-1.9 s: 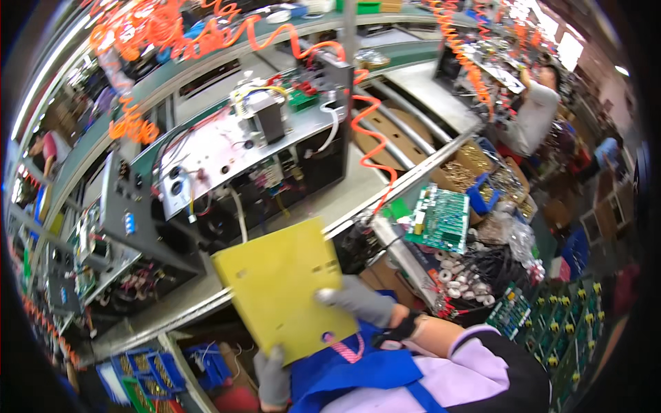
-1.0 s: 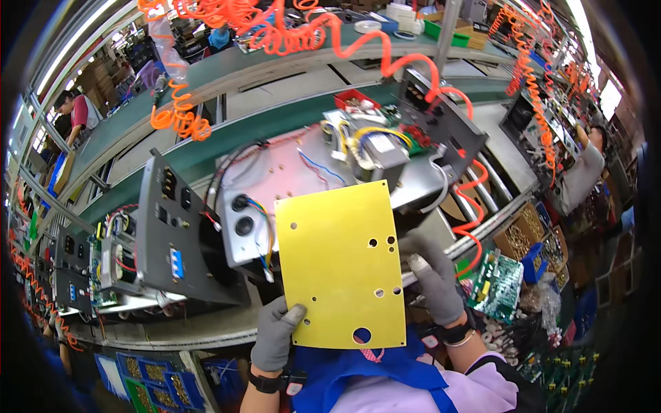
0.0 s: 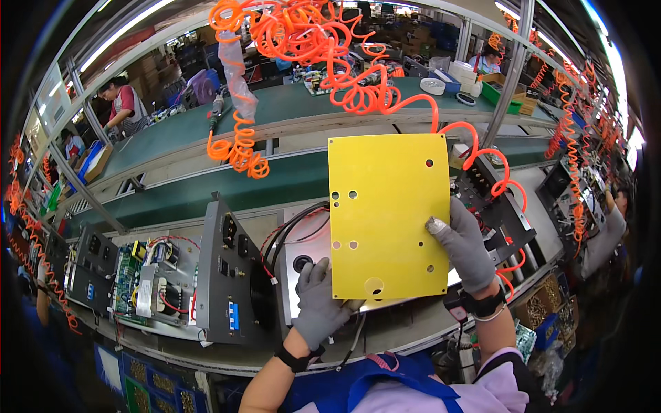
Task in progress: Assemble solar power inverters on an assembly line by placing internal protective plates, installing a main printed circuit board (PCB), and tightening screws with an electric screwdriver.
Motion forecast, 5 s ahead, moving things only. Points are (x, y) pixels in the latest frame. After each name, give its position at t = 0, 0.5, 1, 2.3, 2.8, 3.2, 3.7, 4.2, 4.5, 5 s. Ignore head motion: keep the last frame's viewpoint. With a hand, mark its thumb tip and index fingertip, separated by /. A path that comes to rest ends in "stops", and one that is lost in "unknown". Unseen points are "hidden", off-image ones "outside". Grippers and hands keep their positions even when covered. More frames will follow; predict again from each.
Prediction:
yellow insulating plate: (389, 217) (341, 241) (350, 216) (351, 259) (357, 258) (364, 253) (400, 162) (343, 259) stops
multicolored wire harness with white connector: hidden hidden (273, 279) (286, 277) stops
left hand: (360, 295)/(354, 277) (326, 310)/(318, 293) (327, 306)/(317, 303) (316, 303)/(307, 301) (323, 306)/(316, 306) (326, 305)/(318, 302) (307, 300)/(310, 300) (315, 301)/(309, 300) (314, 301)/(309, 304) (315, 296)/(309, 299)
right hand: (433, 219)/(427, 200) (377, 231)/(370, 218) (391, 208)/(376, 207) (380, 250)/(386, 231) (384, 253)/(385, 235) (385, 251)/(383, 236) (432, 192)/(430, 175) (379, 254)/(377, 245) (400, 247)/(397, 225) (383, 317)/(370, 292)

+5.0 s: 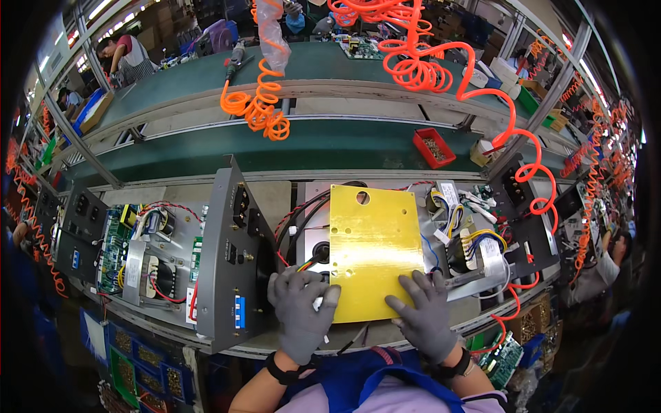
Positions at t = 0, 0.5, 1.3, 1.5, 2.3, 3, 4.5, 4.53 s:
yellow insulating plate: (375, 253) (480, 200) (433, 203) (465, 202) (374, 243) (375, 244) (381, 245) (381, 245)
black cable bundle: (305, 209) (305, 209) (328, 191) (329, 189) (278, 223) (283, 240) (294, 231) (294, 230)
multicolored wire harness with white connector: (306, 265) (306, 276) (306, 295) stops
left hand: (335, 292)/(327, 293) (346, 248)/(330, 210) (324, 198)/(332, 190) (322, 199)/(332, 187) (321, 191)/(317, 188) (333, 187)/(330, 185) stops
right hand: (401, 320)/(395, 294) (479, 282)/(479, 261) (464, 280)/(466, 258) (472, 282)/(471, 262) (405, 294)/(398, 280) (409, 298)/(400, 283) (385, 311)/(382, 293) (384, 310)/(382, 293)

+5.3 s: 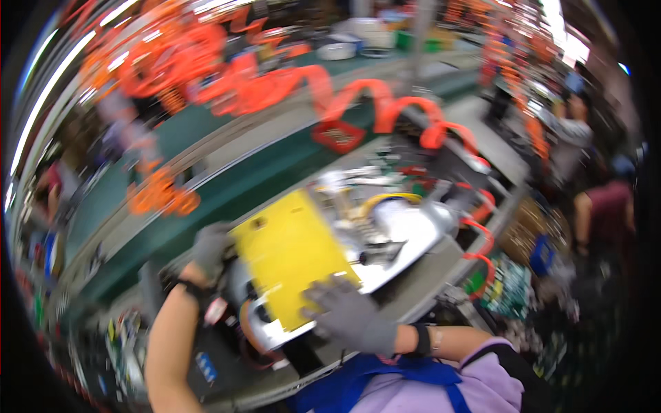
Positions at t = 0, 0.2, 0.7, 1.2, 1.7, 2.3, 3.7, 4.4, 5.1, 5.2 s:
yellow insulating plate: (292, 258) (305, 256) (275, 260) (292, 257) (301, 257) (261, 242) hidden hidden hidden hidden
green main circuit board: (506, 286) (506, 286) (510, 287) (510, 289) (556, 224) (290, 262) (295, 257) (276, 266) (295, 259) (294, 258)
black cable bundle: (222, 284) (212, 285) (213, 276) (223, 279) (227, 277) (240, 262) (243, 272) (228, 270) stops
left hand: (237, 240)/(245, 231) (230, 236)/(244, 228) (224, 235)/(234, 224) (234, 238)/(240, 228) (239, 235)/(241, 224) (246, 233)/(249, 219) (246, 231)/(247, 225) (287, 368)/(275, 341) (299, 331)/(279, 314) (299, 330)/(281, 315)
right hand: (319, 328)/(306, 310) (358, 336)/(354, 320) (500, 277)/(512, 280) (520, 261)/(520, 270) (587, 221)/(571, 217) (336, 261)/(325, 251) (329, 241)/(318, 243) (368, 284)/(330, 274) (362, 296)/(352, 258) (360, 297)/(353, 258)

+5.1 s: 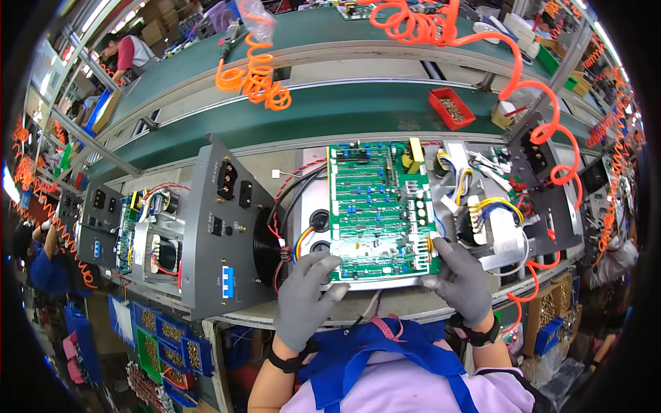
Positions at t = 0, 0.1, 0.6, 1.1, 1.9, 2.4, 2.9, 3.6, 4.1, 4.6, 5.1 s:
orange electric screwdriver: (500, 354) (500, 354) (500, 354) (500, 354) (500, 354) (500, 354) (500, 354) (499, 350) (499, 359) outside hidden
left hand: (344, 286)/(336, 261) (344, 285)/(336, 262) (343, 289)/(337, 267) (344, 288)/(338, 268) (313, 329)/(299, 310) (177, 331)/(172, 328) (172, 312)/(171, 309) (290, 331)/(293, 318) (351, 348)/(356, 339) (428, 348)/(427, 344) (453, 352)/(457, 357)
right hand: (423, 282)/(437, 241) (422, 282)/(436, 241) (424, 283)/(436, 243) (424, 283)/(436, 247) (430, 276)/(442, 241) (334, 345)/(345, 323) (289, 365)/(283, 353) (500, 361)/(514, 352) (502, 365)/(507, 357) (537, 406)/(544, 405) outside/(554, 399)

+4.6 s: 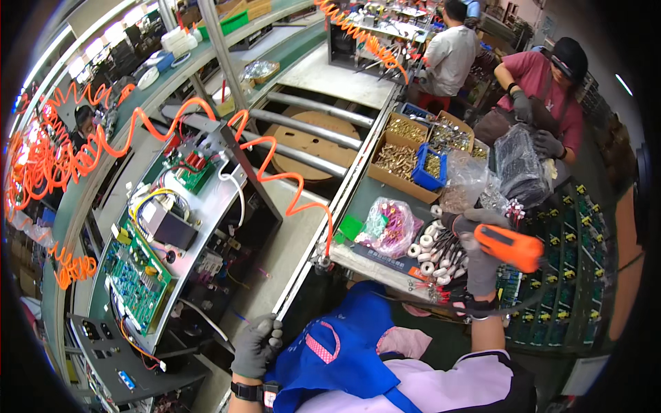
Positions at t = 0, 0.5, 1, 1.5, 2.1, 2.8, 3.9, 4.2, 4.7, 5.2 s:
orange electric screwdriver: (501, 243) (516, 279) (493, 301) (529, 316) (538, 296) (526, 304) (58, 247) (59, 249) (43, 276) (34, 256)
left hand: (267, 320)/(273, 316) (265, 308)/(284, 306) (267, 311)/(277, 311) (284, 299)/(294, 302) (286, 298)/(297, 306) (272, 297)/(286, 310) (155, 336)/(163, 323) (153, 328)/(166, 321) (153, 325)/(166, 318) (166, 341)/(163, 327)
right hand: (467, 233)/(482, 217) (406, 303)/(395, 238) (365, 311)/(368, 248) (430, 327)/(410, 264) (433, 322)/(390, 258) (431, 306)/(400, 243) unknown

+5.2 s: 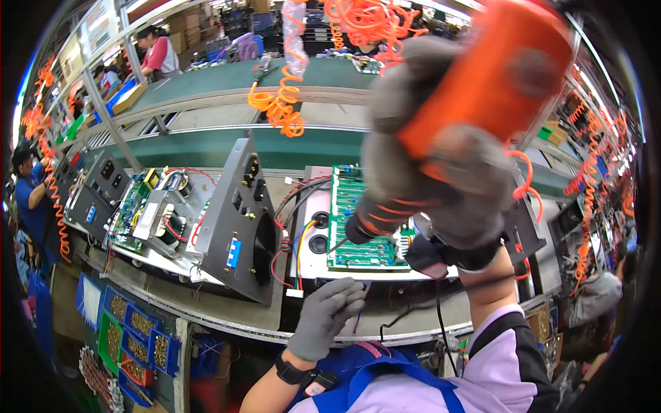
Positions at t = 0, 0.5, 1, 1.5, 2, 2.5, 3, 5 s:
orange electric screwdriver: (454, 119) (540, 335) (531, 337) (556, 305) (550, 220) (517, 164) (512, 166) (377, 103)
left hand: (352, 297)/(359, 282) (369, 299)/(378, 302) (363, 294)/(375, 303) (381, 296)/(391, 300) (367, 306)/(379, 302) (370, 305)/(378, 302) (366, 302)/(379, 299) (273, 293)/(289, 290)
right hand: (452, 141)/(390, 56) (578, 345)/(595, 297) (567, 352)/(584, 302) (585, 318)/(601, 265) (559, 204)/(556, 165) (513, 163)/(487, 119) (528, 166)/(497, 120) (367, 89)/(352, 66)

